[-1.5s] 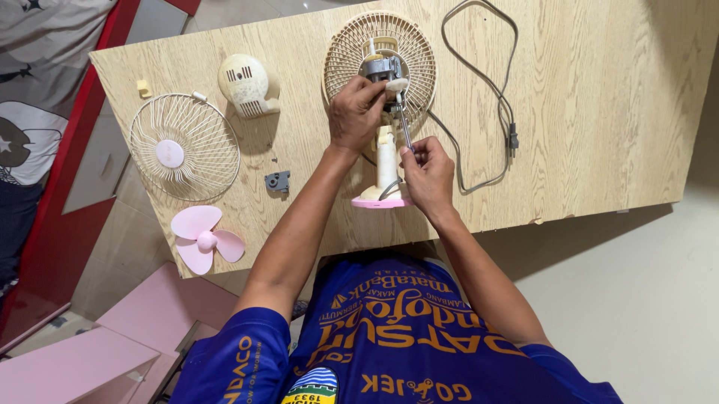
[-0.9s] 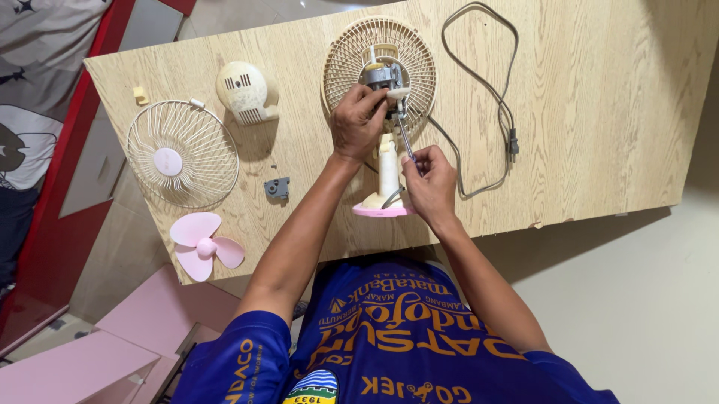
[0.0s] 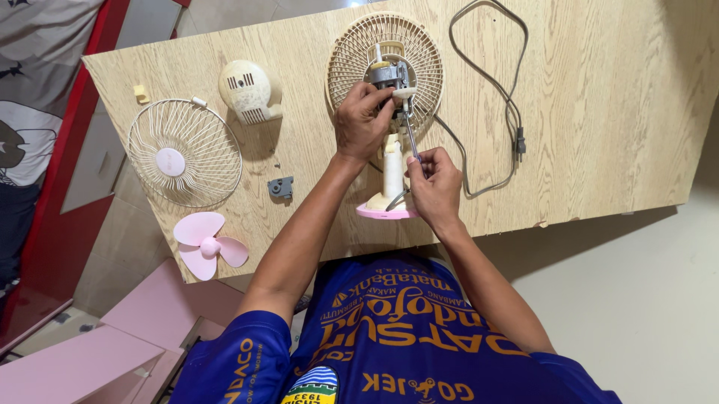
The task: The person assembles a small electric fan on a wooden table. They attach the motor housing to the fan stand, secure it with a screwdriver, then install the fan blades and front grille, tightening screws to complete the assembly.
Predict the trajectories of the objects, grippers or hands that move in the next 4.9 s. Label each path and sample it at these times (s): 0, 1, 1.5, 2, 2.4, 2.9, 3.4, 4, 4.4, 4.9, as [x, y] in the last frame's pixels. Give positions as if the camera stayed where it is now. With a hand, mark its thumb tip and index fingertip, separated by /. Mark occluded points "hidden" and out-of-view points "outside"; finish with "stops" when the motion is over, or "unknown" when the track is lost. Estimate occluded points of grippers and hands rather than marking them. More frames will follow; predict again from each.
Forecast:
left hand: [395, 100]/[392, 91] [395, 100]/[392, 92] [393, 99]/[391, 92] [394, 99]/[391, 92] [393, 100]/[391, 93] [393, 102]/[391, 96] [393, 102]/[390, 99] [392, 99]/[390, 98] [392, 102]/[387, 90] [404, 102]/[396, 112]

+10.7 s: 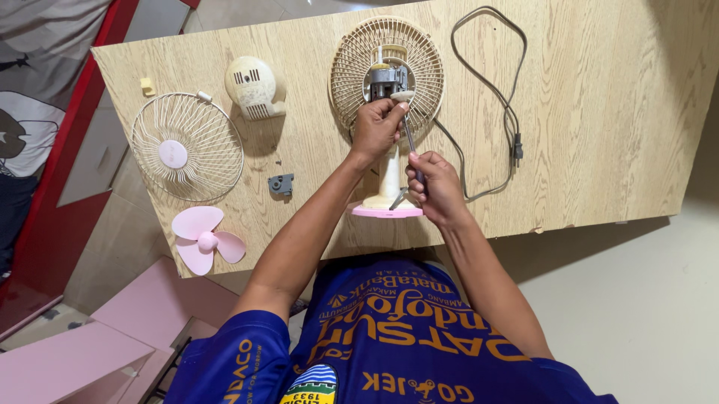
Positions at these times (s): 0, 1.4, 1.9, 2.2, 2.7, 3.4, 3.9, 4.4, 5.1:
purple-handled screwdriver: [412, 151] [431, 119] [444, 133] [451, 144] [452, 180] [434, 195] stops
left hand: [407, 105]/[407, 118] [406, 107]/[404, 107] [401, 119]/[399, 112] [400, 126]/[399, 118] [402, 119]/[401, 112] [387, 130]/[387, 123] [369, 182]/[367, 172] [365, 213]/[357, 198] [365, 210]/[362, 200]
right hand: [414, 156]/[418, 166] [417, 123]/[414, 116] [440, 148]/[438, 127] [445, 154]/[450, 143] [446, 184]/[456, 177] [424, 140]/[429, 126] [411, 183]/[418, 165] [411, 208]/[415, 193] [411, 211]/[414, 201]

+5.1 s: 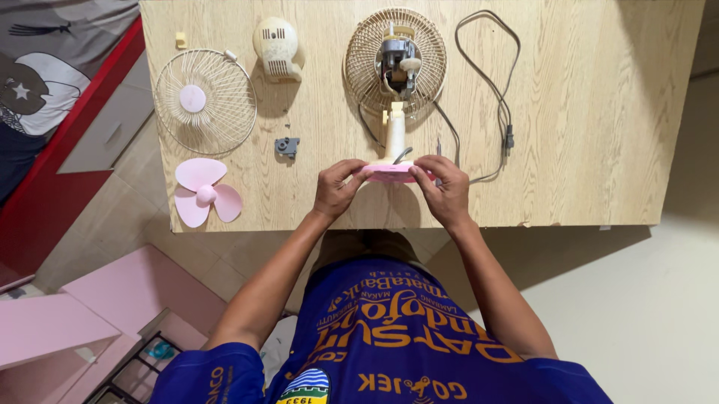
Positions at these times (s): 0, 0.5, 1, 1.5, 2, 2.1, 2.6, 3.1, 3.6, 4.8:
cream and pink desk fan body: [397, 82] [395, 85] [393, 83] [390, 80] [390, 80] [390, 80] [391, 78] [391, 79] [394, 59] [410, 80]
left hand: [370, 173]/[367, 166] [371, 180]/[363, 166] [354, 182]/[347, 171] [332, 160]/[324, 149] [360, 91]/[342, 79] [364, 86]/[342, 75] [369, 70]/[349, 68] [368, 75]/[348, 76] [369, 48]/[329, 42] [375, 96]/[325, 48]
right hand: [413, 170]/[416, 163] [416, 170]/[419, 162] [422, 165]/[431, 152] [421, 142]/[428, 130] [418, 93]/[432, 82] [420, 85]/[435, 76] [422, 64]/[436, 74] [419, 63]/[426, 78] [428, 34]/[433, 34] [444, 88]/[484, 47]

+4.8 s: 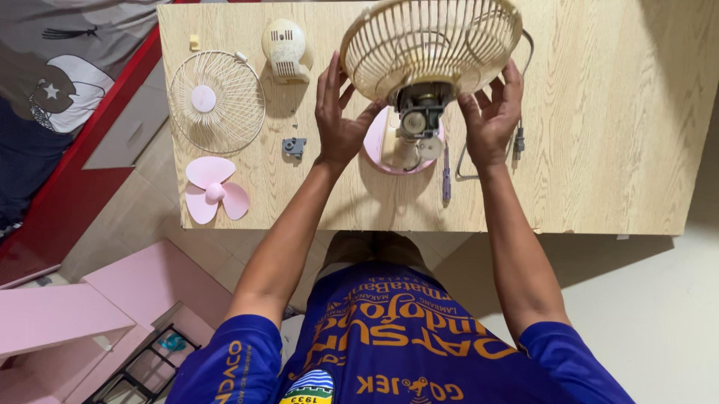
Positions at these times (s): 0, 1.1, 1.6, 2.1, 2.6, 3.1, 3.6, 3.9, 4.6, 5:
cream and pink desk fan body: [424, 88] [423, 137] [425, 114] [423, 106] [426, 105] [430, 100] [431, 100] [432, 102] [428, 108] [423, 121]
white plastic gear: [430, 148] [430, 148] [430, 148] [430, 148] [430, 163] [432, 161] [436, 163] [433, 162] [426, 167] [420, 167]
left hand: [388, 102]/[338, 53] [386, 143]/[348, 96] [387, 124]/[350, 77] [386, 128]/[339, 83] [413, 161]/[402, 127] [418, 156]/[411, 125] [421, 158]/[412, 125] [420, 159]/[411, 127] [417, 168]/[406, 128] [402, 161]/[395, 133]
right hand: [459, 96]/[503, 54] [455, 148]/[499, 105] [459, 123]/[501, 85] [458, 147]/[479, 120] [426, 175]/[442, 151] [426, 170]/[442, 147] [428, 168]/[444, 145] [423, 166]/[440, 144] [416, 170]/[438, 148] [417, 175]/[441, 153]

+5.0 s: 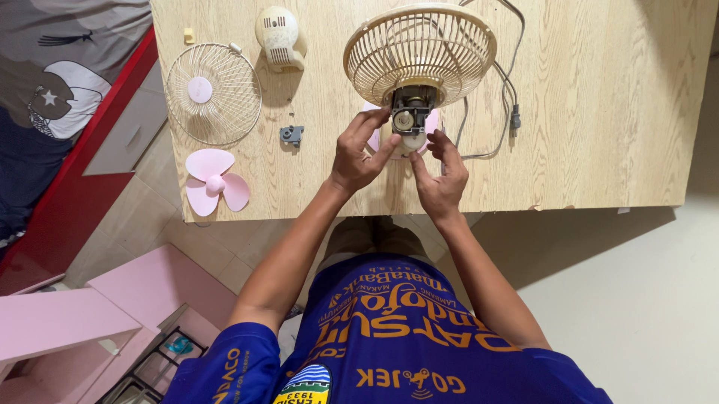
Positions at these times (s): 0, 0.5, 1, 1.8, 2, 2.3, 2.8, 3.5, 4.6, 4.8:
white plastic gear: [413, 140] [408, 155] [408, 155] [408, 155] [408, 155] [408, 155] [408, 155] [408, 155] hidden hidden
gray gearbox cover: [291, 135] [291, 135] [291, 135] [301, 149] [298, 147] [300, 147] [301, 144] [338, 147] [411, 120] [412, 121]
left hand: [396, 137]/[387, 109] [364, 167]/[353, 143] [308, 167]/[292, 151] [292, 152]/[285, 141] [294, 152]/[290, 141] [295, 148]/[291, 141] [294, 150]/[290, 133] [328, 162]/[324, 133] [402, 138]/[394, 105] [403, 139]/[396, 107]
right hand: [412, 153]/[435, 130] [420, 167]/[430, 152] [357, 167]/[364, 152] [307, 159]/[315, 142] [304, 157]/[307, 141] [304, 156]/[308, 141] [304, 155]/[312, 131] [344, 168]/[355, 133] [422, 143]/[434, 99] [423, 143]/[435, 102]

